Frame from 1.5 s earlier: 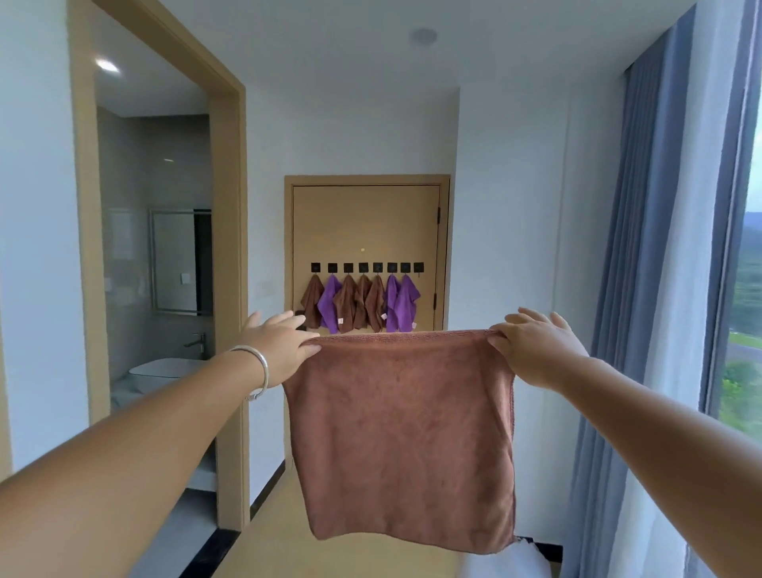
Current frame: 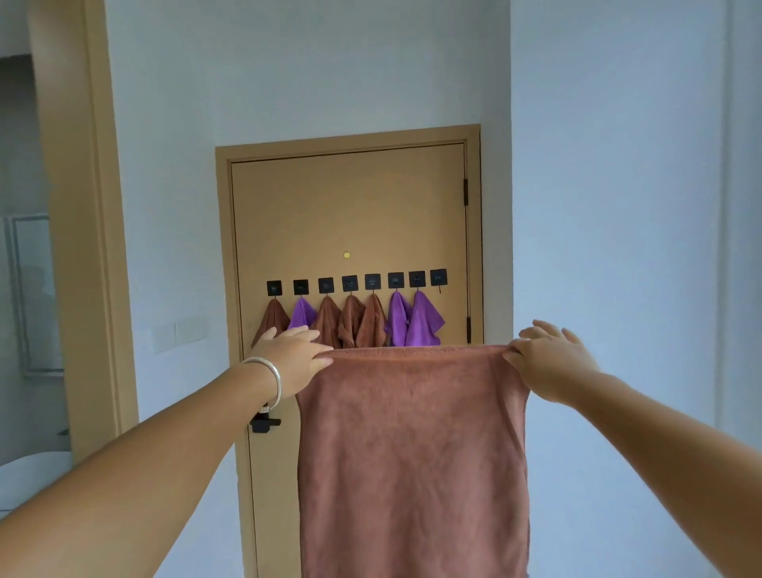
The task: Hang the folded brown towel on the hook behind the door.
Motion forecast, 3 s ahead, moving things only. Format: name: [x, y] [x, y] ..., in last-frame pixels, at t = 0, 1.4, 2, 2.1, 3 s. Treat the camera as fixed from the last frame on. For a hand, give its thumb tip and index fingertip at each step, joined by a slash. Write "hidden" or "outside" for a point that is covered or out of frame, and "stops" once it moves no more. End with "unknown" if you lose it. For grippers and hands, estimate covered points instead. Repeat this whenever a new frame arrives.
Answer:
folded brown towel: [413, 465] [436, 327] [441, 315] [441, 314] [444, 331]
left hand: [328, 352]/[332, 342] [401, 295]/[402, 298] [417, 287]/[430, 279] [419, 289]/[429, 282] [434, 330]/[434, 314]
right hand: [508, 348]/[504, 350] [477, 282]/[474, 285] [463, 280]/[458, 280] [463, 280]/[460, 280] [449, 321]/[453, 305]

